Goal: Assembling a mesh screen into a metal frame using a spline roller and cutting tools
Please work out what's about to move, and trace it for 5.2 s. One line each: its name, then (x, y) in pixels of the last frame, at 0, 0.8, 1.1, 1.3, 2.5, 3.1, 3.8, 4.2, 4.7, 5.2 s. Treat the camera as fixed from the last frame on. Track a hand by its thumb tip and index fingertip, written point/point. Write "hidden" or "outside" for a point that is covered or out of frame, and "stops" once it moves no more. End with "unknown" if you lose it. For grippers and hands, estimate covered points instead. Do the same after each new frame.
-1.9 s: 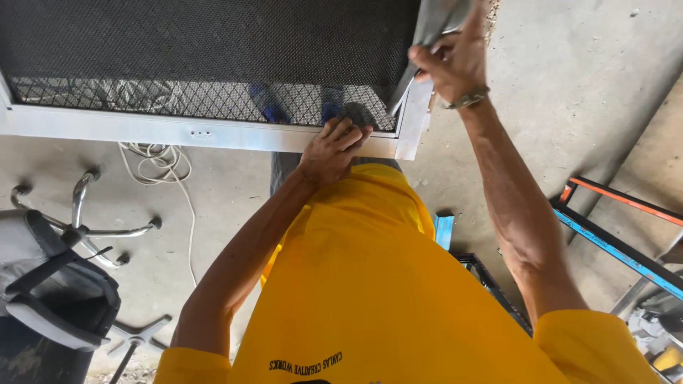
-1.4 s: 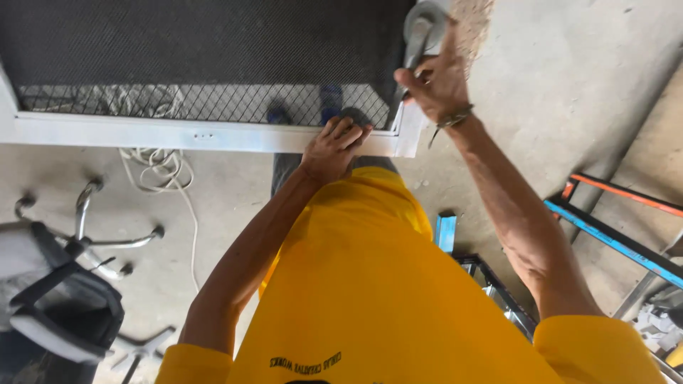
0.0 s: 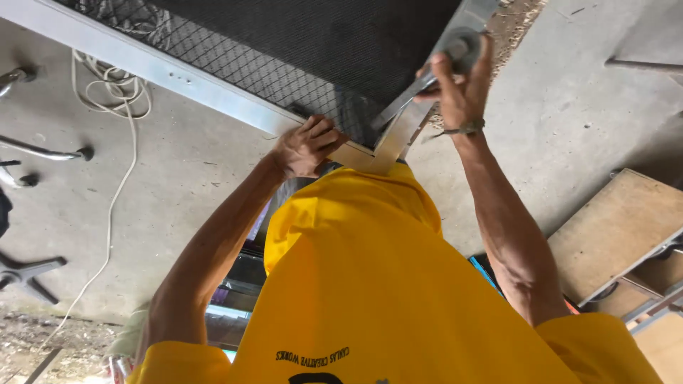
gray metal spline roller: (429, 77) (423, 90) (410, 98) (424, 85) (404, 92) (428, 80) (379, 84) (378, 68) (333, 65) (314, 50)
left hand: (333, 152)/(346, 138) (332, 158)/(339, 137) (330, 152)/(338, 137) (329, 151)/(337, 139) (321, 161)/(320, 128) (309, 146)/(321, 128) (310, 153)/(309, 124) (276, 135)/(278, 108) (282, 144)/(270, 107) (250, 128)/(246, 98)
right hand: (424, 63)/(442, 44) (431, 65)/(454, 46) (413, 72)/(438, 52) (421, 63)/(447, 41) (416, 60)/(458, 37) (432, 59)/(466, 40) (381, 62)/(408, 43) (388, 41)/(418, 24) (333, 42)/(359, 23) (313, 23)/(343, 1)

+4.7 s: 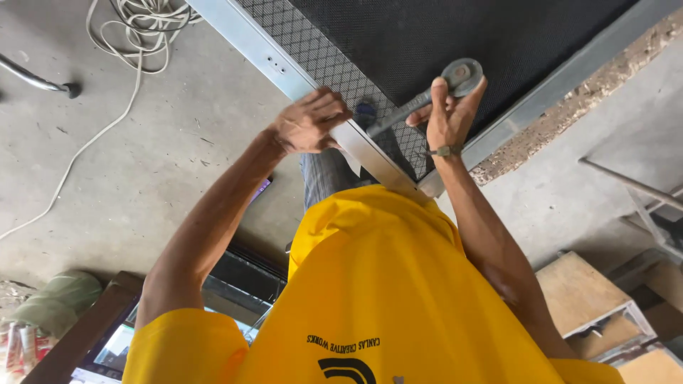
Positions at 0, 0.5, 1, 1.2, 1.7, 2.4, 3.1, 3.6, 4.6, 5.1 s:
gray metal spline roller: (427, 98) (415, 80) (401, 69) (420, 46) (375, 35) (414, 37) (369, 29) outside outside outside
left hand: (346, 151)/(350, 115) (326, 128)/(331, 99) (280, 71)/(295, 60) (278, 78)/(294, 57) (275, 80)/(291, 55) (274, 84)/(285, 51) (261, 66)/(265, 32) (223, 25)/(239, 3) outside (191, 11)/outside
right hand: (440, 80)/(463, 71) (430, 58)/(458, 48) (414, 49)/(434, 36) (429, 28)/(450, 20) (384, 15)/outside (440, 8)/(448, 11) outside outside outside outside

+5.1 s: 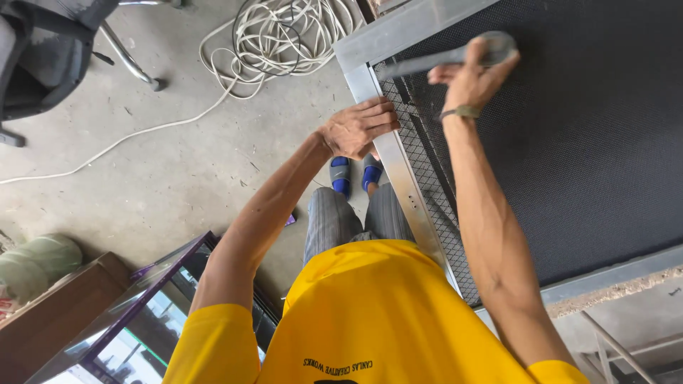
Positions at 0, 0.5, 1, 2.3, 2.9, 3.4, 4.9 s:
gray metal spline roller: (454, 57) (574, 193) (496, 256) (426, 299) (429, 297) (428, 299) outside
left hand: (372, 147)/(398, 126) (398, 163)/(409, 122) outside (306, 5)/(303, 5) outside outside (392, 373)/(379, 367)
right hand: (483, 38)/(499, 39) (610, 173)/(584, 166) (505, 239)/(494, 249) (433, 283)/(425, 291) (435, 283)/(429, 288) (436, 286)/(430, 292) outside

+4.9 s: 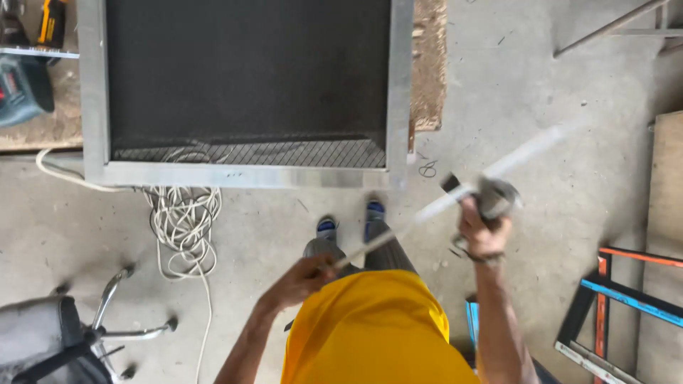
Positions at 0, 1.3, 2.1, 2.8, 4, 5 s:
gray metal spline roller: (487, 196) outside outside outside outside outside
long thin aluminum strip: (454, 196) outside outside outside outside outside
left hand: (335, 273)/(329, 282) outside outside outside outside outside
right hand: (468, 202)/(478, 202) outside outside outside outside outside

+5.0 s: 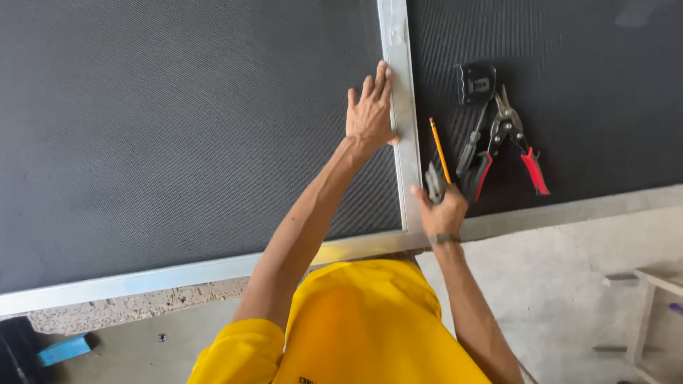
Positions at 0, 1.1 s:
long thin aluminum strip: (392, 107) (386, 60)
right hand: (413, 185)/(431, 183) outside

